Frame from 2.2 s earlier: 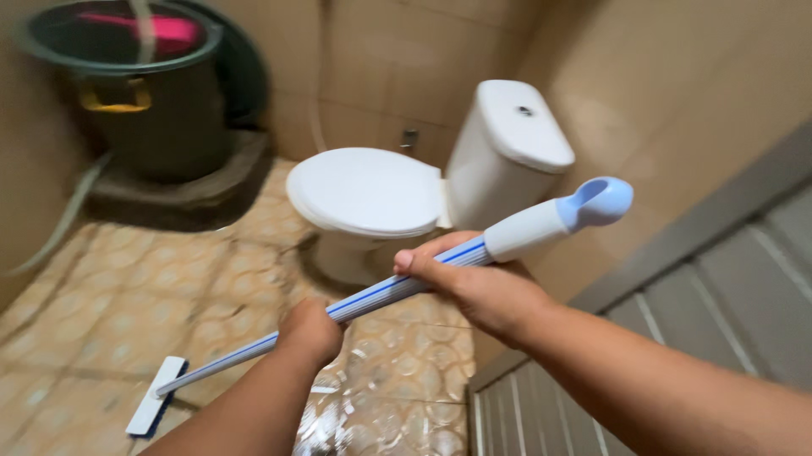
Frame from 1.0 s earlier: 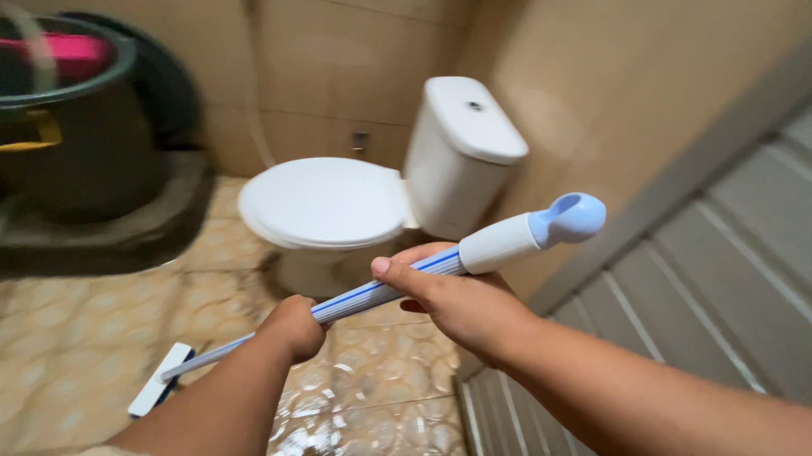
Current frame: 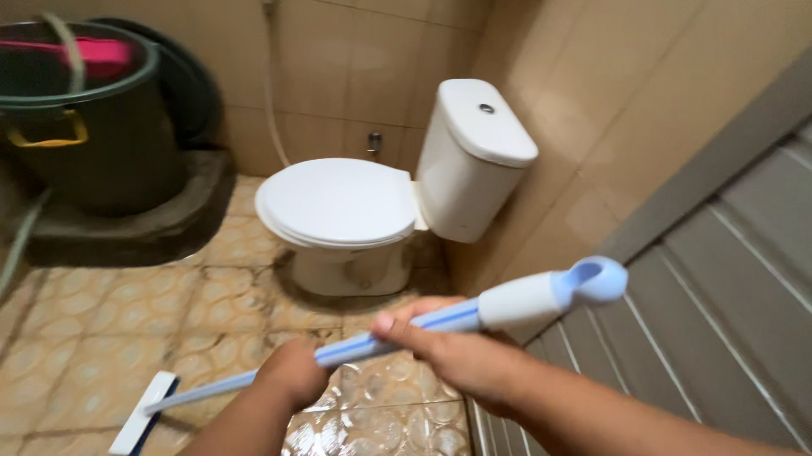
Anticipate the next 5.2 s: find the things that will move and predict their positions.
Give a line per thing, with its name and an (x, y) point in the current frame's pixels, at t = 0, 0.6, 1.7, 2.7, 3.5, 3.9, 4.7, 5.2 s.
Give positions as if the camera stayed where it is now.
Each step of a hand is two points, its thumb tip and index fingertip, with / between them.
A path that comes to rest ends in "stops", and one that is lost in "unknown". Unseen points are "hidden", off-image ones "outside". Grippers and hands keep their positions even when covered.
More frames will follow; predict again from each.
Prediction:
blue and white long-handled floor brush: (343, 351) (448, 313) (243, 196) (153, 218) (214, 114) (133, 203) (73, 176) (81, 128)
left hand: (331, 366)/(326, 367) (422, 329)/(423, 331) (241, 234)/(246, 235) (155, 270)/(153, 277) (215, 156)/(214, 158) (141, 246)/(142, 252) (100, 214)/(96, 225) (110, 177)/(111, 178)
right hand: (379, 321)/(376, 343) (563, 217)/(556, 272) (277, 91)/(277, 129) (159, 113)/(178, 139) outside/(247, 31) (128, 90)/(159, 121) (43, 22)/(74, 54) outside

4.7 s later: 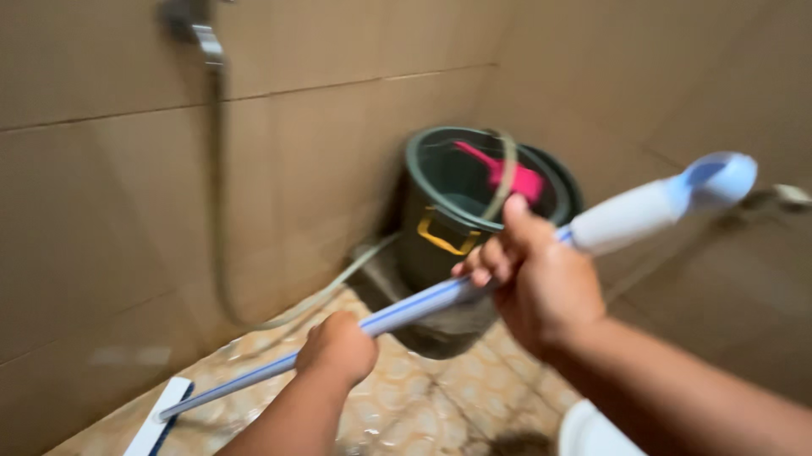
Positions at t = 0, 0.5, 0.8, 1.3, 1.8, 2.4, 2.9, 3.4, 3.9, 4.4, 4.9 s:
blue and white long-handled floor brush: (387, 318) (436, 278) (477, 264) (223, 298) (120, 280) (169, 316) (270, 276) (223, 319) (245, 267) (216, 336) (295, 302)
left hand: (371, 336)/(359, 334) (410, 306)/(409, 299) (451, 292)/(448, 287) (222, 322)/(224, 323) (153, 309)/(160, 306) (193, 335)/(201, 334) (277, 304)/(283, 297) (226, 338)/(231, 341) (258, 299)/(260, 299) (227, 356)/(226, 355) (293, 328)/(292, 324)
right hand: (516, 198)/(514, 248) (577, 131)/(585, 188) (632, 110)/(638, 167) (270, 96)/(314, 158) outside/(155, 55) (166, 97)/(217, 149) (321, 54)/(351, 110) (257, 140)/(279, 184) (257, 38)/(299, 98) (231, 162)/(267, 213) (370, 133)/(387, 190)

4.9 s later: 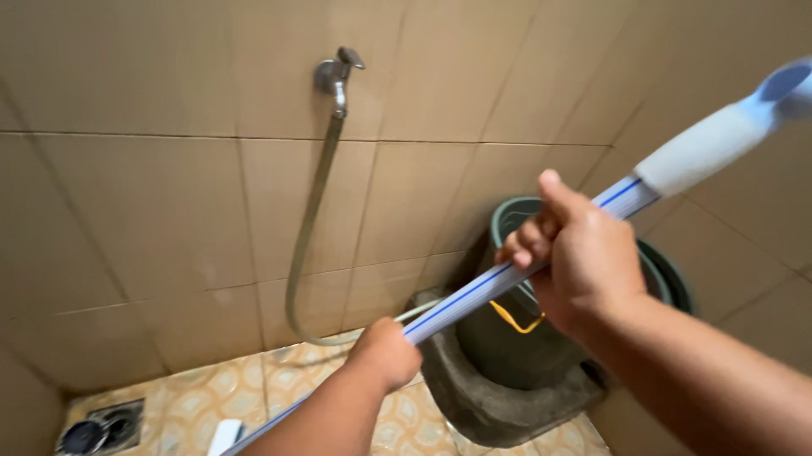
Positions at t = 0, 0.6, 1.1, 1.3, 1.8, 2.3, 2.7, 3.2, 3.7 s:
blue and white long-handled floor brush: (429, 323) (396, 323) (459, 289) (476, 286) (390, 326) (407, 281) (435, 273) (369, 352) (452, 229)
left hand: (409, 351)/(406, 348) (387, 348)/(373, 348) (446, 314)/(437, 317) (477, 310)/(462, 309) (396, 339)/(380, 341) (408, 294)/(405, 301) (439, 286)/(421, 291) (366, 356)/(358, 363) (453, 252)/(438, 254)
right hand: (550, 173)/(561, 227) (468, 232)/(467, 278) (553, 179)/(566, 219) (571, 177)/(583, 221) (431, 239)/(441, 292) (446, 170)/(460, 214) (493, 158)/(509, 199) (400, 267)/(422, 313) (498, 91)/(522, 136)

